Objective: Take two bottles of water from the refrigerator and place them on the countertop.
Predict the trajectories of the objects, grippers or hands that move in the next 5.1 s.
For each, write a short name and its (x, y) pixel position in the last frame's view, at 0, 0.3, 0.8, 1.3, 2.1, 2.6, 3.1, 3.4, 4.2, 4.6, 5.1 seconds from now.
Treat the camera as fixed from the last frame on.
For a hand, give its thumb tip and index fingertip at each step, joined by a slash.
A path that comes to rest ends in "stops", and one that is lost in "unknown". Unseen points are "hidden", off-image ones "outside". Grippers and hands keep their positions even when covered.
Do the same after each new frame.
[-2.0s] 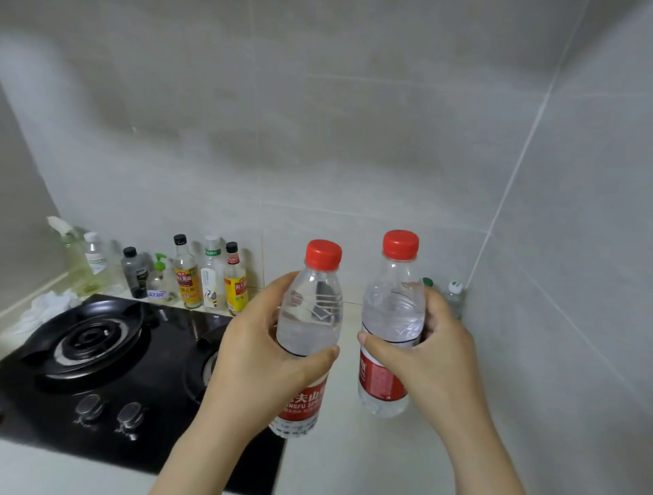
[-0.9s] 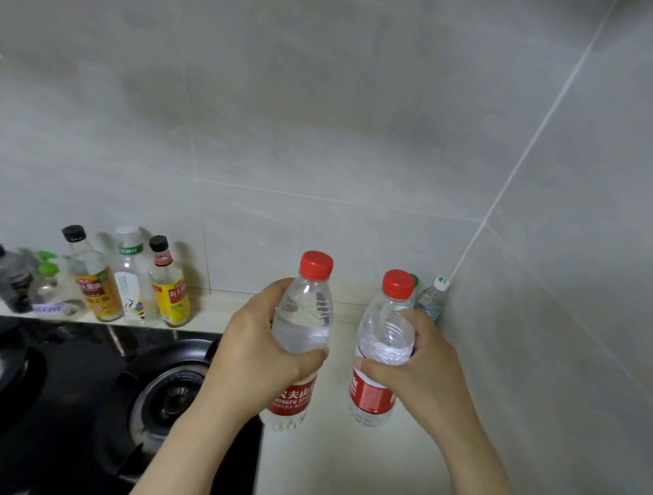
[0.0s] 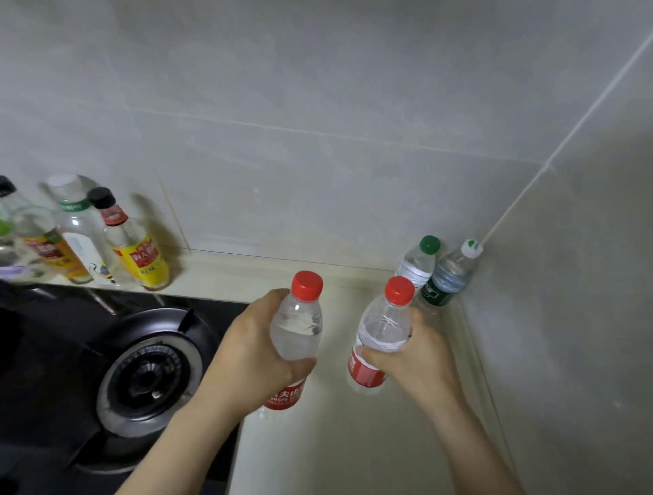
red-capped water bottle with red label: (293, 342) (292, 337) (285, 329) (283, 323) (291, 311) (316, 272) (334, 261) (339, 260) (334, 269) stops
red-capped water bottle with red label: (381, 335) (378, 307) (374, 273) (372, 269) (375, 270) (374, 268) (375, 270) stops
left hand: (311, 364)/(305, 312) (309, 360)/(303, 312) (302, 354)/(295, 309) (298, 347)/(292, 308) (303, 331)/(297, 290) (327, 287)/(316, 260) (340, 271)/(334, 248) (345, 272)/(342, 246) (324, 291)/(318, 264) (289, 298)/(295, 252) (122, 347)/(128, 248)
right hand: (360, 352)/(386, 311) (359, 321)/(386, 290) (357, 283)/(387, 257) (359, 279)/(387, 254) (361, 278)/(385, 276) (362, 278)/(386, 271) (365, 278)/(389, 269) (364, 277)/(384, 269) (369, 303)/(381, 294) (357, 309)/(362, 274) (247, 347)/(248, 260)

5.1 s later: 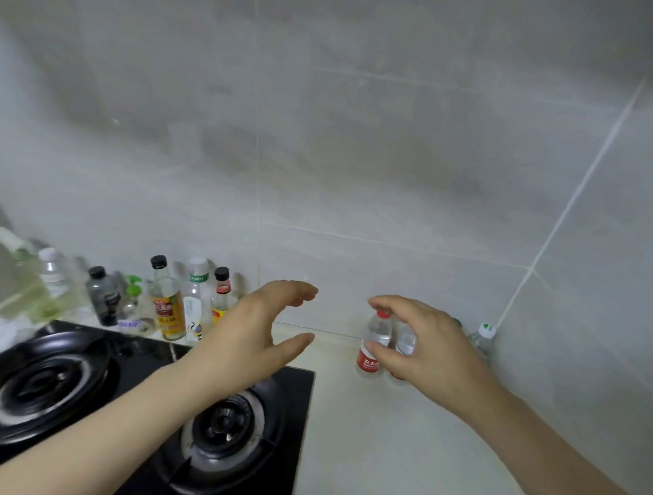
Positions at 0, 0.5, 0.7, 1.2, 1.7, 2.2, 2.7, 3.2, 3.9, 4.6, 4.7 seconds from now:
left hand: (314, 333)/(320, 288) (210, 368)/(200, 306) (50, 471)/(25, 387) unknown
right hand: (366, 342)/(366, 300) (283, 337)/(266, 285) (167, 394)/(141, 327) unknown

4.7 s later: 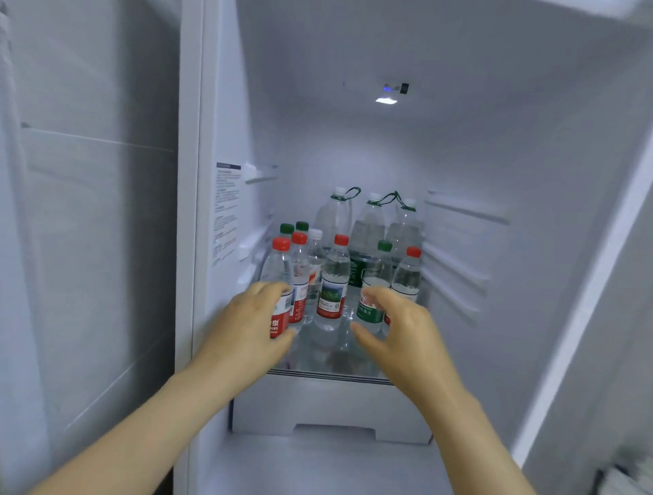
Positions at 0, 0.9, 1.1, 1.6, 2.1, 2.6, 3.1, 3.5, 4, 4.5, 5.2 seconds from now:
red-capped water bottle with red and white label: (276, 289) (276, 289) (276, 289) (276, 289) (276, 289) (275, 294) (287, 313) (306, 326) (379, 402) outside hidden
red-capped water bottle with landscape picture label: (298, 281) (298, 281) (298, 281) (298, 281) (306, 285) (313, 293) (341, 322) (376, 346) (476, 459) outside hidden
left hand: (297, 322)/(294, 279) (300, 279)/(279, 246) (296, 280)/(280, 249) (295, 279)/(280, 248) (295, 281)/(279, 250) (294, 286)/(274, 250) (309, 303)/(288, 264) (322, 330)/(309, 271) (405, 409)/(390, 320) unknown
right hand: (351, 319)/(359, 279) (325, 265)/(330, 241) (315, 263)/(319, 240) (299, 257)/(298, 223) (305, 264)/(317, 241) (307, 294)/(319, 262) (327, 308)/(344, 282) (351, 337)/(380, 301) (437, 439)/(483, 395) unknown

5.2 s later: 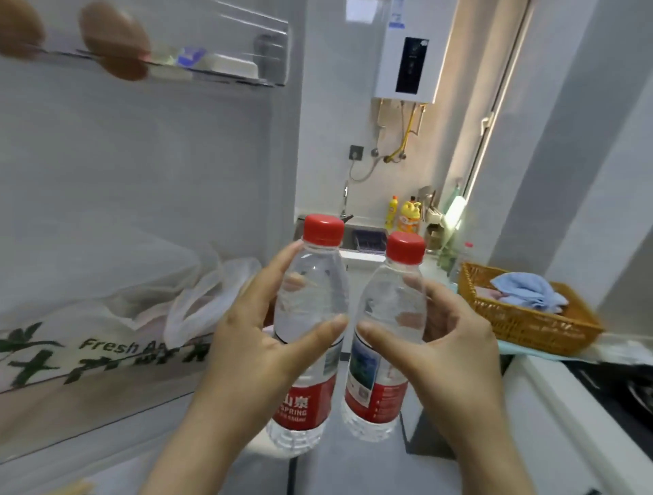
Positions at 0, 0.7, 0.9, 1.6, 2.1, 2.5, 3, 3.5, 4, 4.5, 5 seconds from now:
red-capped water bottle with red and white label: (308, 334) (559, 390) outside hidden hidden hidden hidden hidden hidden hidden hidden
red-capped water bottle with landscape picture label: (386, 336) outside outside hidden hidden hidden hidden hidden hidden hidden hidden
left hand: (350, 333)/(306, 236) (611, 423)/(605, 322) outside unknown
right hand: (355, 336)/(394, 277) (629, 441)/outside outside unknown

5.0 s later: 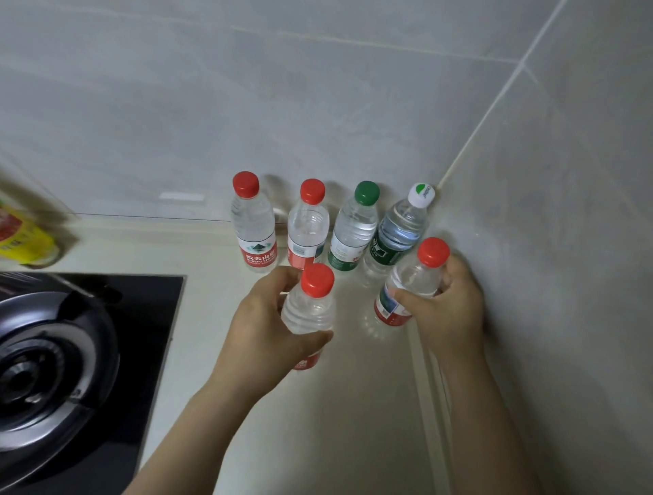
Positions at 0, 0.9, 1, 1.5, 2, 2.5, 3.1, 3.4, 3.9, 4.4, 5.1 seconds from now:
red-capped water bottle with red and white label: (308, 316) (318, 309) (320, 308) (334, 291) (353, 270) (361, 266) (355, 277) (355, 277) (355, 277) (355, 277) hidden
red-capped water bottle with landscape picture label: (409, 284) (410, 269) (410, 269) (413, 273) (413, 273) (413, 273) (413, 273) (413, 273) (413, 273) hidden hidden
left hand: (330, 335)/(316, 290) (338, 327)/(327, 285) (339, 324)/(329, 282) (352, 306)/(342, 267) (372, 284)/(358, 246) (377, 280)/(364, 239) (332, 314)/(324, 264) (259, 354)/(255, 281) outside unknown
right hand: (388, 289)/(420, 261) (390, 273)/(424, 244) (391, 274)/(424, 246) (408, 314)/(422, 289) (405, 349)/(408, 322) (404, 345)/(409, 319) (394, 345)/(394, 311) (353, 364)/(353, 324) outside/(4, 431) unknown

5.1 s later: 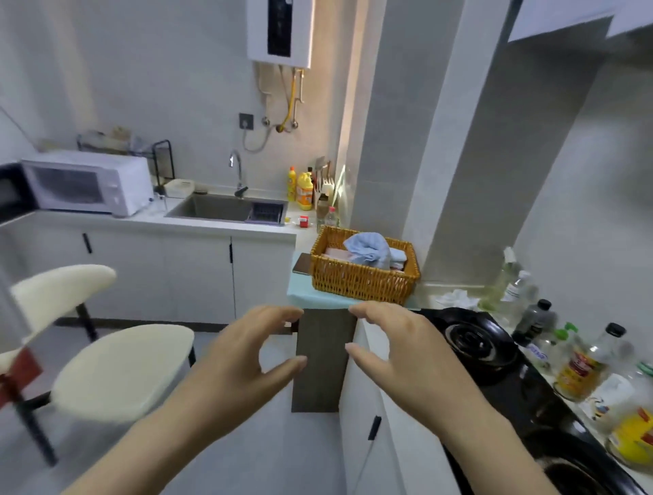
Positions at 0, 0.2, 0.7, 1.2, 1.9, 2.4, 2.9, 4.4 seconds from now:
left hand: (308, 359)/(307, 311) (192, 324)/(193, 278) outside outside unknown
right hand: (344, 339)/(342, 296) (236, 295)/(240, 253) (8, 214)/(2, 171) outside unknown

